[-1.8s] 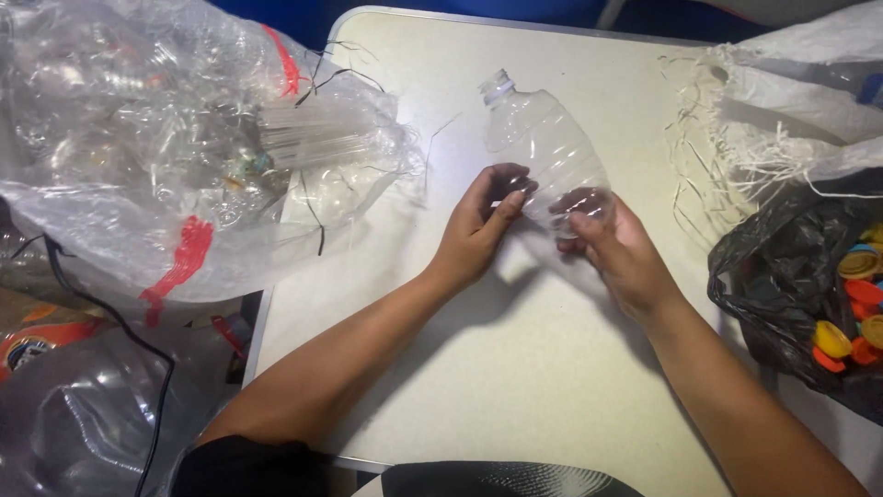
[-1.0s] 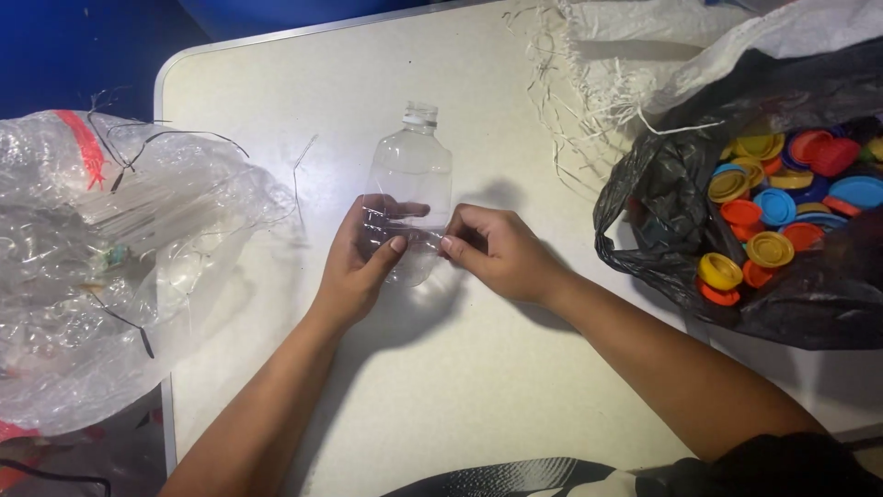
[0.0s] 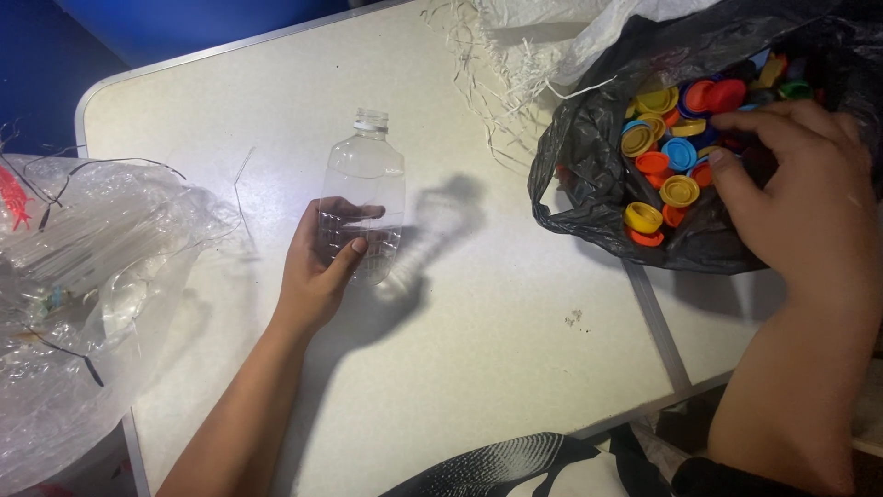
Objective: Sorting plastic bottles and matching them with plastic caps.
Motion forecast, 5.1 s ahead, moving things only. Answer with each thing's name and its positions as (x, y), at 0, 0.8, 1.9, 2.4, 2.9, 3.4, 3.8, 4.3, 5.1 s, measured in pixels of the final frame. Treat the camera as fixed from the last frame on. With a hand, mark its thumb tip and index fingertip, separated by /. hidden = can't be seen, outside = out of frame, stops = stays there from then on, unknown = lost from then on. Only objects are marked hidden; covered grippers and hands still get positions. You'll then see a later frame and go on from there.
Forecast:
clear plastic bottle: (364, 197) (368, 195) (372, 196) (373, 198) (383, 203) (498, 175) (490, 183) (494, 190) (498, 193)
left hand: (364, 239)/(354, 208) (366, 237)/(357, 207) (370, 237)/(361, 209) (371, 236)/(362, 206) (379, 250)/(370, 213) (492, 224)/(483, 188) (480, 221)/(476, 190) (485, 226)/(482, 198) (489, 228)/(489, 193)
right hand: (716, 160)/(728, 135) (640, 255)/(628, 201) (699, 120)/(700, 77) (668, 131)/(655, 61) (781, 111)/(786, 88) (705, 166)/(712, 122) (636, 184)/(647, 124) (757, 127)/(765, 73) (735, 168)/(776, 106)

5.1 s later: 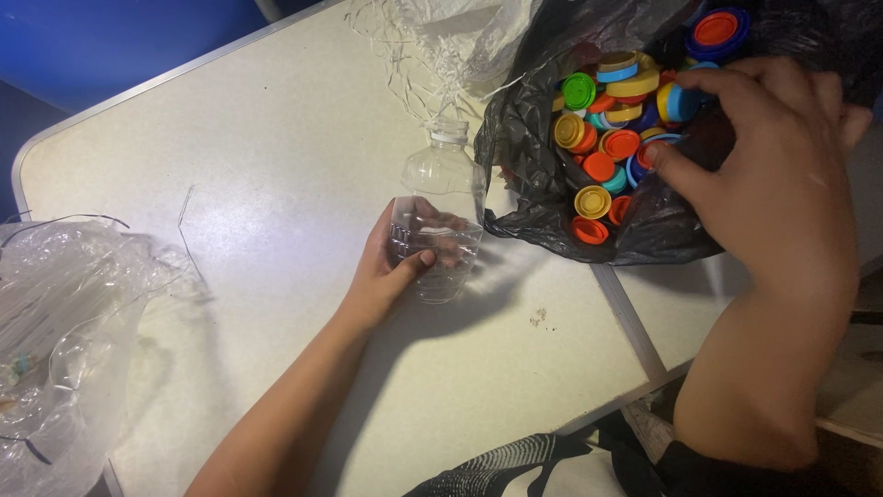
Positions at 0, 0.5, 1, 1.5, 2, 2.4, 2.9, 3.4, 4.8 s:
clear plastic bottle: (440, 214) (441, 216) (448, 222) (449, 223) (448, 225) (446, 222) (449, 226) (452, 224) (467, 261)
white bottle cap: hidden hidden hidden hidden (574, 118) (574, 118) (574, 118) (577, 111) (525, 189)
mustard yellow bottle cap: (568, 130) (568, 130) (568, 130) (568, 130) (610, 113) (701, 61) hidden hidden hidden
left hand: (434, 253)/(433, 214) (435, 254)/(433, 216) (441, 264)/(444, 217) (441, 262)/(445, 219) (442, 263)/(445, 222) (440, 262)/(443, 223) (442, 261)/(446, 224) (441, 261)/(445, 223) (428, 293)/(452, 243)
right hand: (669, 163)/(698, 99) (672, 115)/(689, 77) (592, 129)/(594, 83) (583, 155)/(584, 104) (612, 145)/(618, 94) (700, 126)/(725, 72) (630, 140)/(616, 122) (589, 124)/(606, 100) (551, 210)/(522, 166)

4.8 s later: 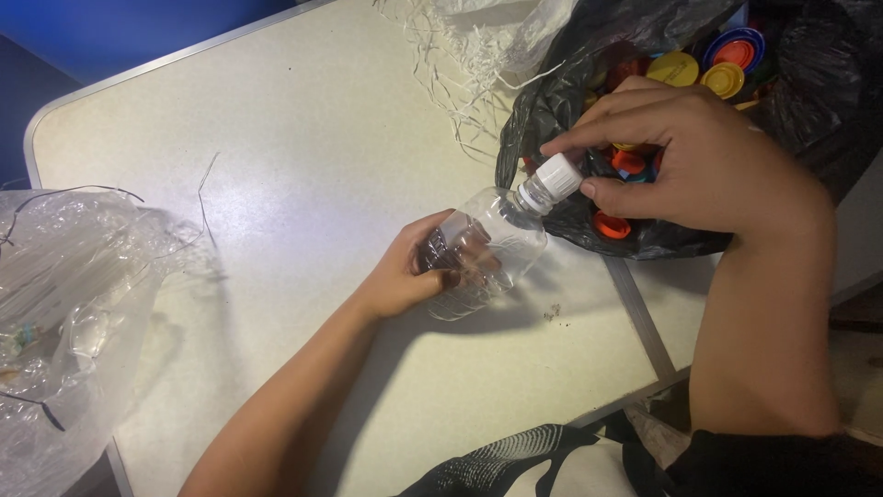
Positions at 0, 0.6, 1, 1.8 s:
white bottle cap: (559, 175) (543, 166) (538, 163) (539, 172)
right hand: (583, 197)/(555, 153) (547, 171)/(561, 152) (563, 174)/(552, 127) (529, 158)/(568, 175)

